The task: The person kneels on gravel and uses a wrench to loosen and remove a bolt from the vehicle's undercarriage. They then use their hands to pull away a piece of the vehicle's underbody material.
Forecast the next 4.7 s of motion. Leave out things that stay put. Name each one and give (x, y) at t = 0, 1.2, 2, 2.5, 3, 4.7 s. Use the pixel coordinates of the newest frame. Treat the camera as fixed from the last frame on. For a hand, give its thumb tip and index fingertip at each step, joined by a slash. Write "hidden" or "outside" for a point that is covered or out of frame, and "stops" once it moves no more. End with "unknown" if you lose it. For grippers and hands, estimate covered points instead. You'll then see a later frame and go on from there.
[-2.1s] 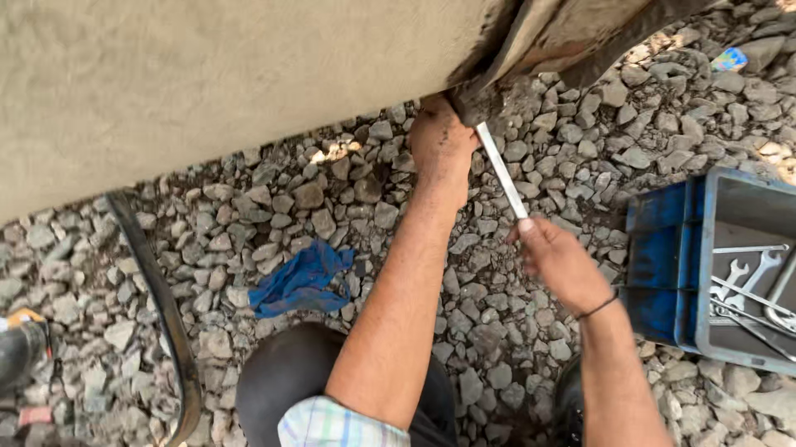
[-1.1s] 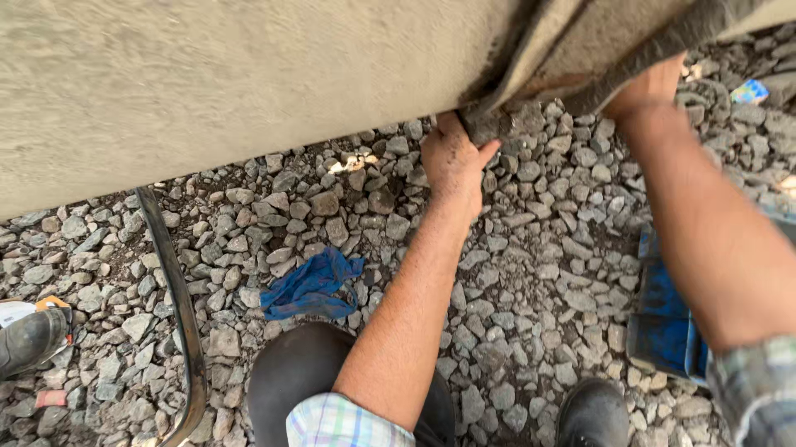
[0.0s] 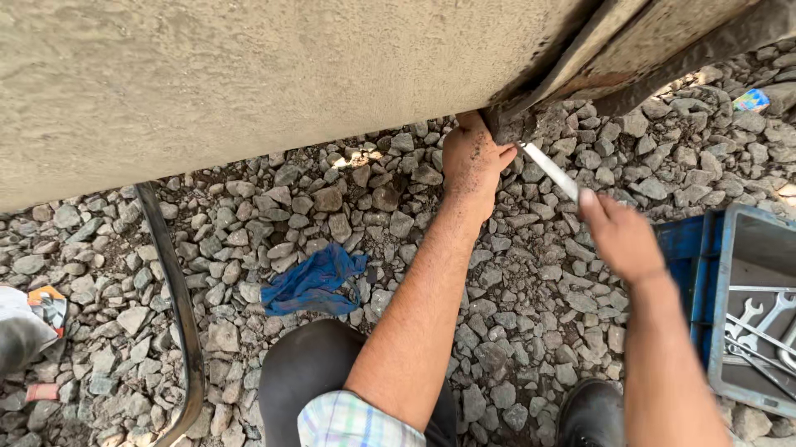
long silver ring wrench: (560, 178) (507, 205) (583, 104) (482, 212) (589, 108) (530, 202)
left hand: (469, 111)/(488, 126) (457, 118)/(464, 125) (440, 111)/(447, 117) (449, 124)/(460, 130) (438, 115)/(454, 112) (462, 116)/(481, 129)
right hand: (573, 203)/(582, 218) (508, 258)/(499, 273) (600, 114)/(609, 107) (483, 273)/(470, 291) (624, 100)/(621, 129) (563, 228)/(562, 247)

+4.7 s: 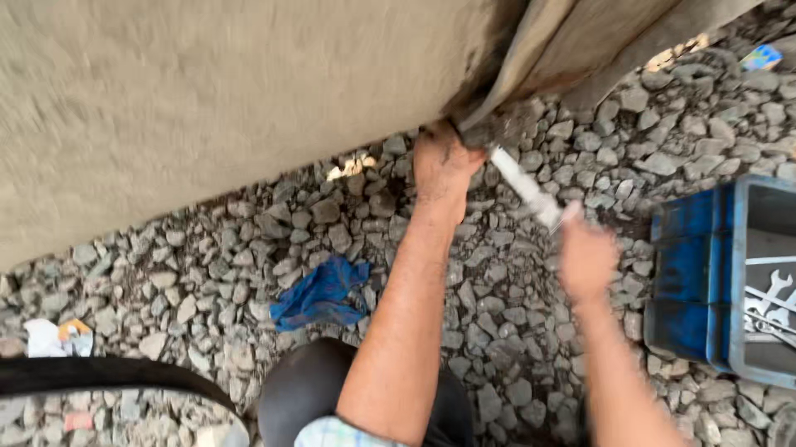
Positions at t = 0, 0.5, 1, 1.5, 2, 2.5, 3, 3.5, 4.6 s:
long silver ring wrench: (530, 191) (490, 208) (517, 193) (493, 203) (562, 161) (574, 146) (587, 130) (468, 213) (575, 146)
left hand: (444, 112)/(468, 123) (434, 109)/(457, 117) (449, 110)/(463, 117) (432, 113)/(457, 119) (446, 110)/(465, 111) (439, 111)/(460, 125) (440, 104)/(464, 112) (449, 108)/(456, 117) (434, 107)/(456, 109)
right hand: (567, 214)/(569, 234) (504, 245)/(500, 254) (547, 229)/(547, 241) (498, 238)/(494, 250) (600, 170)/(605, 191) (434, 284)/(420, 282) (619, 146)/(624, 146) (475, 271)/(470, 271) (605, 159)/(612, 169)

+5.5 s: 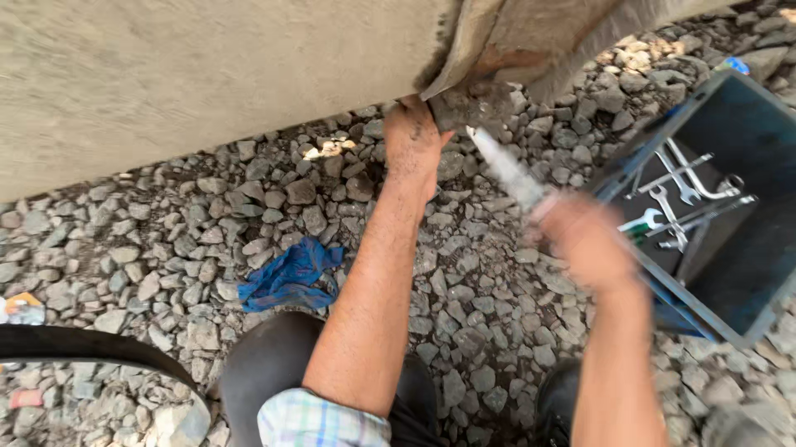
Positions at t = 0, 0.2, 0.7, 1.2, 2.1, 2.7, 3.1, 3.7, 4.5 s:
long silver ring wrench: (512, 176) (341, 265) (545, 141) (465, 194) (557, 147) (441, 200) (436, 194) (567, 137) (558, 151)
left hand: (406, 87)/(429, 92) (415, 90)/(437, 111) (427, 82)/(452, 97) (425, 90)/(443, 106) (414, 87)/(428, 87) (421, 93)/(434, 101) (442, 103)/(435, 104) (444, 74)/(466, 102) (430, 78)/(457, 97)
right hand: (518, 210)/(507, 210) (382, 252)/(372, 252) (554, 174)/(561, 173) (466, 259)/(458, 256) (587, 171)/(588, 178) (448, 256)/(443, 253) (420, 253)/(405, 235) (592, 156)/(588, 173) (592, 172)/(590, 170)

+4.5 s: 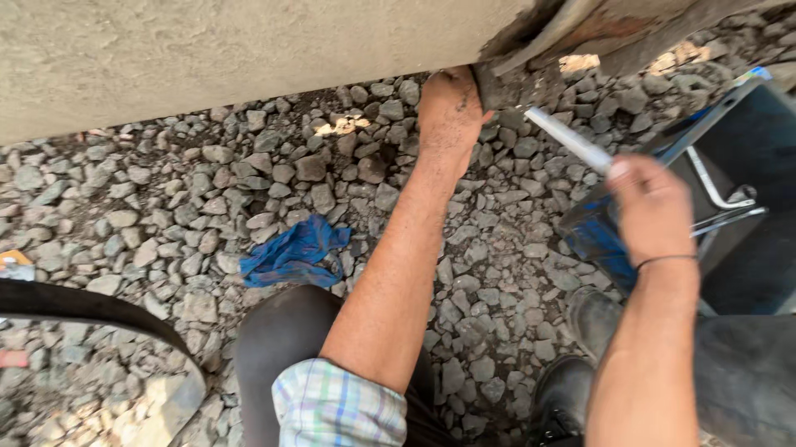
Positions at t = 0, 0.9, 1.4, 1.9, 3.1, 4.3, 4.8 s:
long silver ring wrench: (580, 147) (469, 189) (564, 150) hidden hidden (540, 309) (540, 309)
dark round nut with washer: hidden hidden hidden hidden (498, 107) hidden (540, 162)
muddy rust-stained mud flap: (628, 22) (628, 22) (628, 22) (628, 22) (628, 22) outside (670, 26)
left hand: (458, 59)/(483, 82) (457, 61)/(478, 95) (459, 56)/(483, 84) (454, 55)/(471, 94) (488, 92)/(500, 87) (542, 82)/(555, 81) (519, 136)/(542, 130)
right hand: (613, 170)/(610, 168) (462, 249)/(442, 231) (582, 186)/(585, 188) (407, 221)/(398, 231) (481, 261)/(481, 256) outside (692, 117)/(702, 122)

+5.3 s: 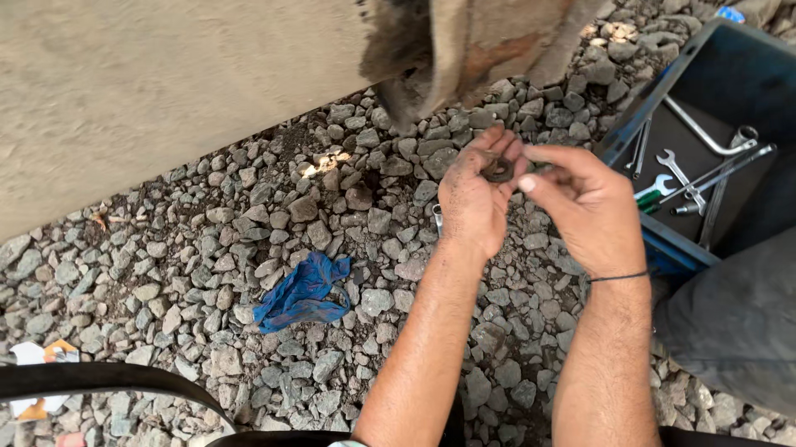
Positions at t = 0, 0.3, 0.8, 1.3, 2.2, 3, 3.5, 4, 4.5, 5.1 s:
dark round nut with washer: (498, 170) (506, 173) (499, 163) (492, 151) (520, 155) (531, 165) (526, 164) (533, 167) (543, 178) (550, 175)
muddy rust-stained mud flap: (504, 40) (504, 40) (504, 40) (492, 20) (566, 53) (576, 67) (570, 68) (577, 74) (601, 87) (624, 87)
left hand: (476, 150)/(499, 130) (483, 139)/(517, 138) (503, 129)/(478, 124) (486, 124)/(455, 99) (533, 142)/(514, 126) (544, 151)/(530, 132) (536, 154)/(522, 139) (542, 158)/(527, 145) (560, 170)/(547, 158) (570, 164)/(560, 141)
right hand: (523, 183)/(527, 152) (512, 179)/(514, 157) (501, 198)/(501, 173) (503, 162)/(486, 139) (520, 168)/(516, 148) (522, 182)/(529, 153) (527, 172)/(514, 158) (531, 176)/(524, 154) (556, 159)/(511, 186) (558, 168)/(518, 169)

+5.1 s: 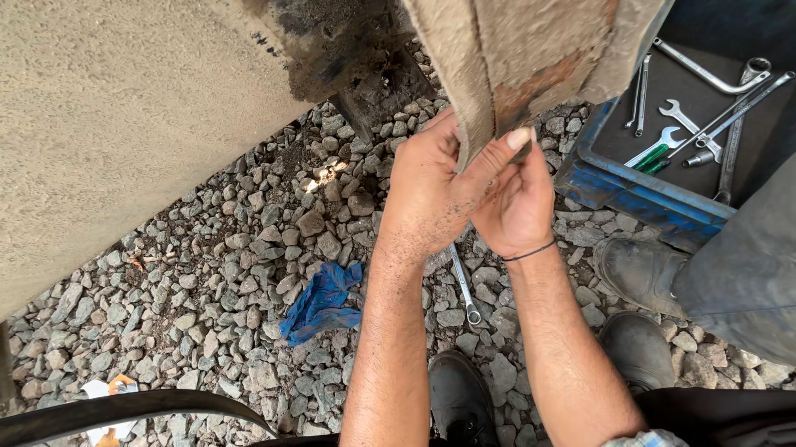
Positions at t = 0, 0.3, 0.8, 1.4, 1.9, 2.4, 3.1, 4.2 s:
dark round nut with washer: (521, 149) (502, 144) (517, 145) (504, 137) (506, 144) (513, 142) (520, 151) (536, 155)
muddy rust-stained mud flap: (535, 52) (496, 54) (511, 48) (483, 51) (486, 55) (496, 57) (506, 67) (539, 74)
left hand: (523, 136)/(514, 115) (494, 139)/(484, 141) (510, 136)/(500, 124) (497, 137)/(488, 142) (504, 143)/(498, 134) (508, 143)/(502, 130) (517, 150)/(505, 168) (521, 158)/(510, 171)
right hand: (536, 140)/(496, 148) (531, 124)/(492, 156) (524, 149)/(511, 130) (529, 146)/(506, 133) (506, 159)/(504, 140) (518, 158)/(504, 142) (547, 129)/(503, 160) (556, 159)/(523, 203)

